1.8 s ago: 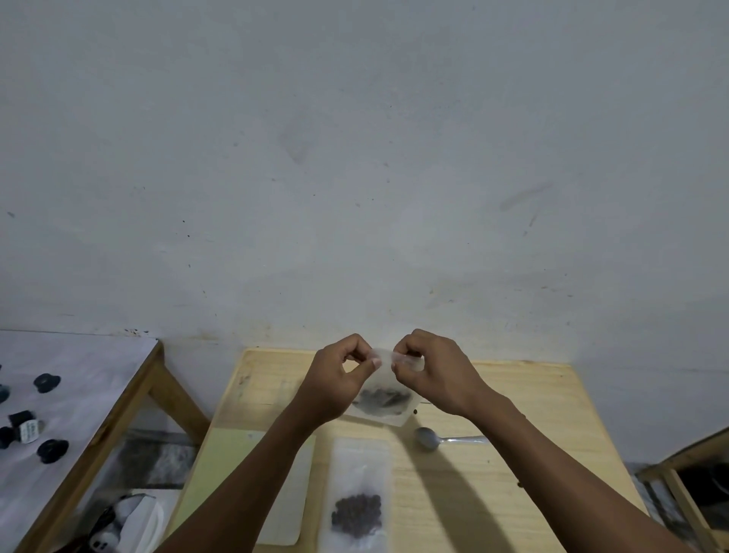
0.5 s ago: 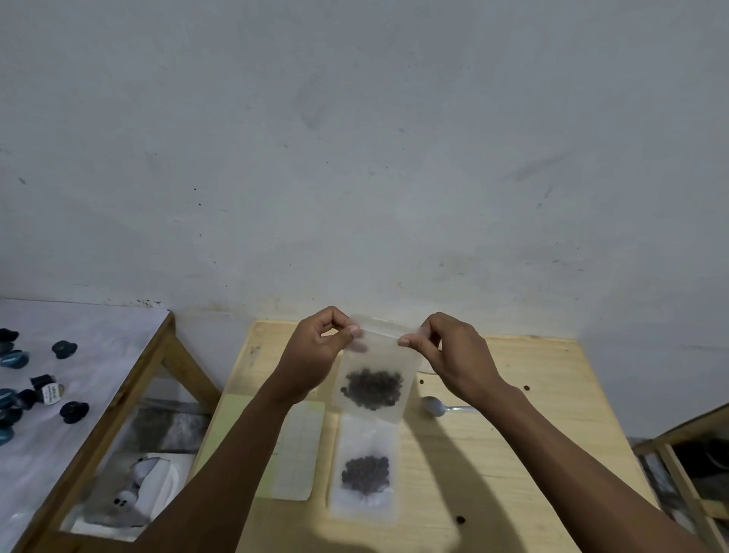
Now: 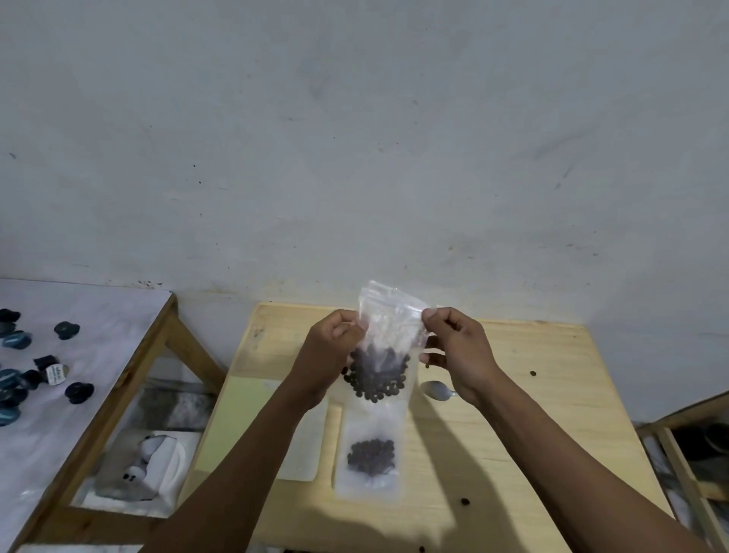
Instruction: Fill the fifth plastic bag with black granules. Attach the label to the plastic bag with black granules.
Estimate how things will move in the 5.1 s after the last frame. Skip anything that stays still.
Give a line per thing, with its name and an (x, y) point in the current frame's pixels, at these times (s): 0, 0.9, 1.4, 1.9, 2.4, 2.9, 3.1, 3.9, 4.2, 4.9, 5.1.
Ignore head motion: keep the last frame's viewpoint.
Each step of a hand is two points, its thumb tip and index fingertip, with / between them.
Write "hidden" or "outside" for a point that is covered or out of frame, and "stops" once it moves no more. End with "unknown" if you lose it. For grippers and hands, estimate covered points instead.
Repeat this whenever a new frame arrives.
clear zip bag of black granules: (382, 349) (182, 388) (164, 416) (180, 417) (220, 396) (245, 378) (247, 378) (254, 380) (253, 378) (265, 379) (288, 365)
small white sticker label: hidden hidden hidden hidden (272, 375) (251, 346) (253, 347) (264, 348) (261, 345) (266, 351) (291, 342)
left hand: (364, 319)/(369, 329) (154, 374)/(162, 376) (134, 402)/(143, 406) (154, 402)/(162, 409) (194, 376)/(204, 387) (227, 349)/(244, 350) (229, 352)/(246, 340) (255, 345)/(258, 345) (247, 341)/(251, 341) (247, 344)/(252, 355) (273, 375)/(264, 358)
right hand: (423, 313)/(426, 329) (297, 399)/(294, 401) (275, 435)/(267, 431) (276, 432)/(276, 429) (264, 375)/(260, 367) (250, 340)/(248, 323) (248, 342)/(256, 327) (262, 341)/(275, 325) (256, 339)/(297, 315) (282, 407)/(285, 378) (304, 383)/(315, 353)

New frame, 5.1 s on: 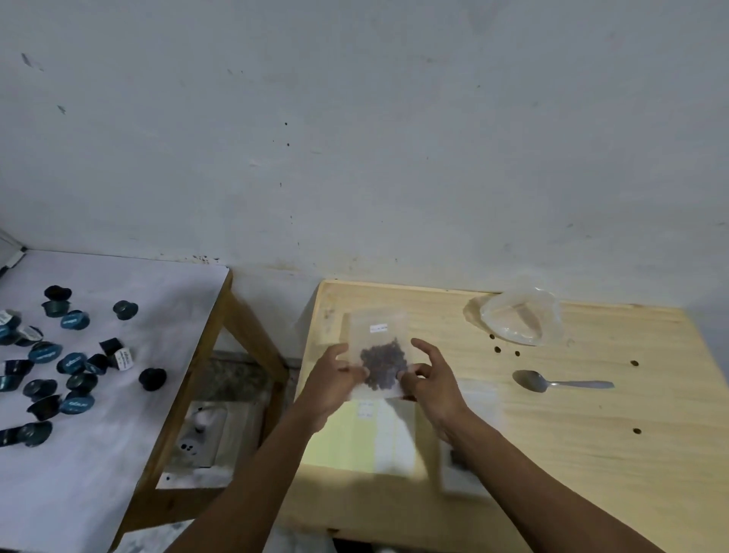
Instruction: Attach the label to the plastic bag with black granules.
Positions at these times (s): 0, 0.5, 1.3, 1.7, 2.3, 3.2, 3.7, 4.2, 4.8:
clear zip bag of black granules: (380, 355) (378, 324) stops
clear zip bag of black granules: (472, 445) (472, 445) (475, 436) (468, 439) (292, 440) (297, 448) (345, 421) (359, 414) (359, 419)
small white sticker label: (378, 328) (379, 303) stops
small white sticker label: hidden hidden hidden hidden hidden hidden (376, 370) (365, 378) (364, 387)
left hand: (368, 367)/(351, 346) (365, 339)/(352, 313) (451, 419)/(439, 400) (436, 408)/(436, 402) (269, 418)/(272, 416) (281, 415)/(280, 429) (328, 381)/(332, 379) (344, 380)/(354, 378) (359, 382)/(371, 381)
right hand: (402, 377)/(409, 343) (394, 339)/(406, 322) (500, 427)/(503, 411) (488, 404)/(492, 417) (375, 412)/(369, 406) (377, 407)/(380, 410) (384, 370)/(380, 368) (369, 372)/(377, 345) (366, 382)/(376, 351)

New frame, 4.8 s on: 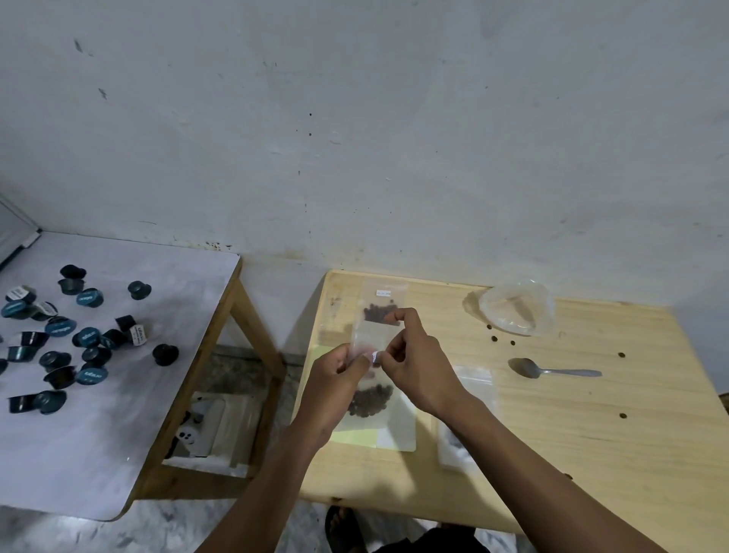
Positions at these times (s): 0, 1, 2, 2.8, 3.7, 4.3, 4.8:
clear zip bag of black granules: (371, 381) (380, 378) (384, 301) stops
clear zip bag of black granules: (462, 426) (462, 426) (462, 426) (474, 412) (304, 402) (310, 398) (387, 359)
small white sticker label: (375, 357) (372, 348) (383, 293) stops
left hand: (371, 351)/(381, 352) (361, 342)/(371, 348) (373, 330)/(354, 313) (448, 403)/(435, 386) (291, 383)/(285, 383) (294, 381)/(297, 382) (368, 343)/(375, 341)
right hand: (377, 352)/(387, 323) (391, 376)/(391, 364) (387, 327)/(407, 301) (494, 418)/(492, 414) (374, 376)/(366, 370) (372, 377)/(374, 379) (441, 343)/(437, 341)

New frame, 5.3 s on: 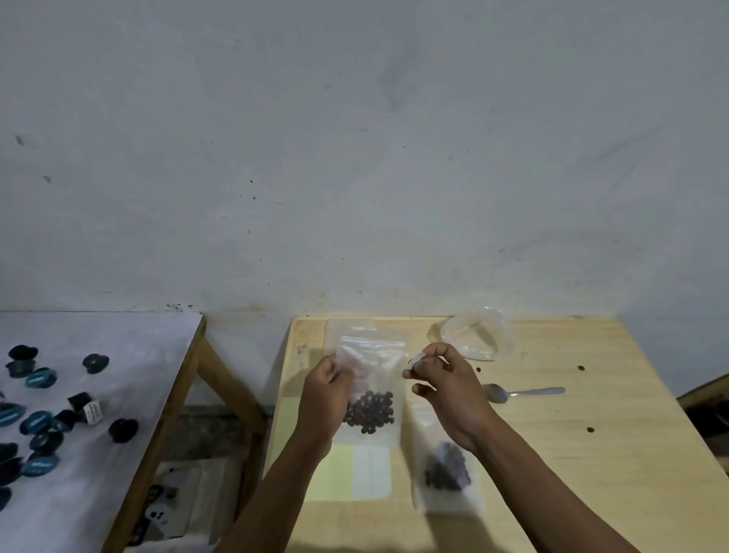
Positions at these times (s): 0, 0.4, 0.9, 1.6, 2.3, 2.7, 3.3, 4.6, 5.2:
clear zip bag of black granules: (370, 392) (372, 394) (372, 397) (375, 395) (356, 409) (355, 379) (346, 342) (345, 335) (345, 335)
clear zip bag of black granules: (445, 458) (445, 458) (445, 458) (445, 458) (445, 458) (445, 458) (445, 458) (402, 442) (253, 462)
small white sticker label: (416, 360) (387, 367) (375, 371) (374, 372) (353, 386) (357, 359) (349, 331) stops
left hand: (352, 368)/(361, 366) (353, 372)/(363, 366) (370, 368)/(374, 365) (374, 365)/(379, 364) (342, 379)/(350, 385) (341, 393)/(332, 379) (348, 349)/(338, 358) (380, 407)/(386, 418) (227, 432)/(236, 432)
right hand: (415, 366)/(422, 356) (396, 362)/(386, 342) (381, 366)/(381, 313) (384, 363)/(390, 308) (368, 408)/(368, 398) (380, 398)/(383, 376) (350, 365)/(366, 354) (424, 401)/(427, 423) (340, 417)/(325, 411)

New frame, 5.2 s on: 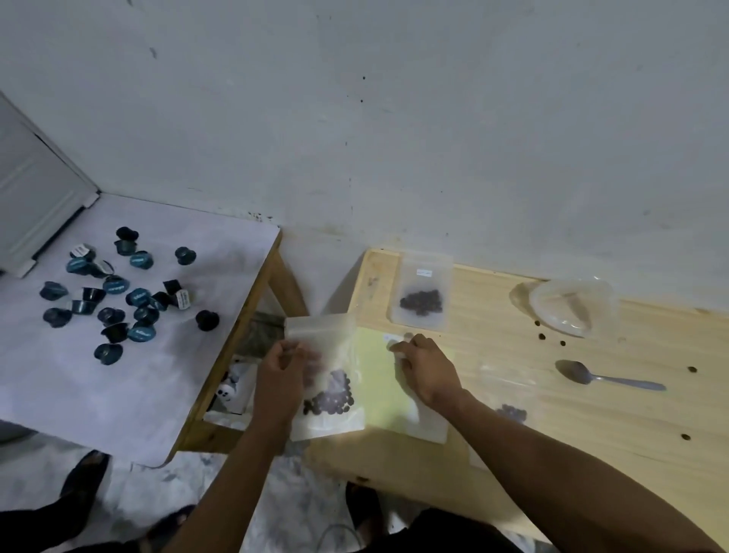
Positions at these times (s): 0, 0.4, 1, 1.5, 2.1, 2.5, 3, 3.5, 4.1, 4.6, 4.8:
clear zip bag of black granules: (325, 379) (335, 381) (393, 357) (464, 333) (464, 329) (465, 327) (457, 340) (434, 322) (423, 289) stops
small white sticker label: hidden hidden (449, 345) (479, 305) (467, 302) (468, 297) (455, 306) (429, 293) (427, 266) stops
left hand: (302, 345)/(309, 347) (318, 346)/(320, 348) (375, 322)/(380, 331) (454, 295)/(463, 300) (463, 297)/(459, 313) (460, 292)/(468, 297) (448, 299)/(457, 316) (416, 321)/(411, 315) (412, 296)/(393, 285) (433, 338)/(440, 328) (488, 384)/(487, 371)
right hand: (406, 356)/(391, 347) (405, 355)/(400, 349) (455, 344)/(451, 345) (485, 302)/(494, 291) (475, 300)/(489, 289) (467, 293)/(499, 282) (469, 306)/(462, 305) (460, 352)/(468, 330) (434, 314)/(450, 298) (535, 369)/(535, 349) (542, 402)/(546, 384)

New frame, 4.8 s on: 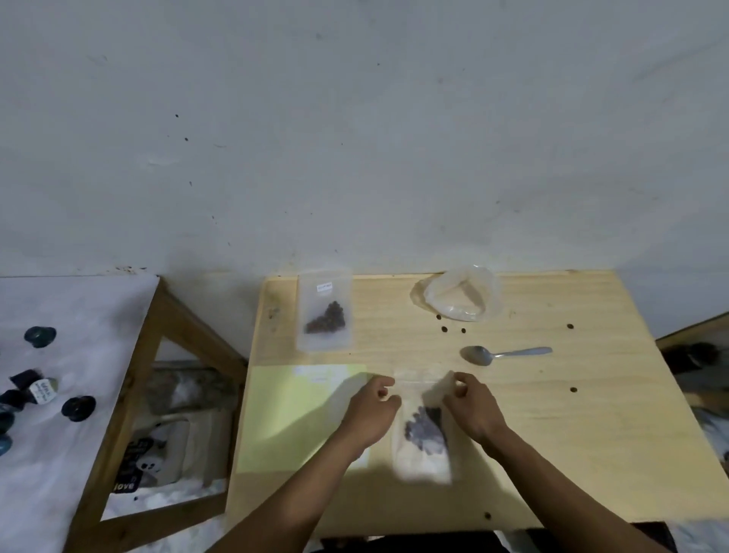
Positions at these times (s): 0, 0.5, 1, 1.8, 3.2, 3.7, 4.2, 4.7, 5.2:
clear zip bag of black granules: (425, 425) (403, 420) (269, 425) (231, 442) (351, 356) (339, 354) (340, 346) (340, 348) (340, 324)
small white sticker label: hidden hidden hidden hidden (351, 325) (338, 325) (339, 321) (331, 315) (336, 299)
left hand: (397, 394)/(396, 380) (380, 382)/(383, 390) (227, 402)/(237, 406) (182, 420)/(194, 422) (320, 306)/(325, 312) (319, 306)/(326, 311) (333, 319)/(331, 303) (322, 320)/(320, 309) (330, 352)/(312, 326)
right hand: (450, 396)/(454, 376) (421, 380)/(435, 393) (343, 377)/(335, 375) (316, 370)/(316, 369) (362, 318)/(363, 275) (348, 316)/(356, 273) (346, 312)/(380, 260) (375, 371)/(365, 348) (370, 351)/(369, 330)

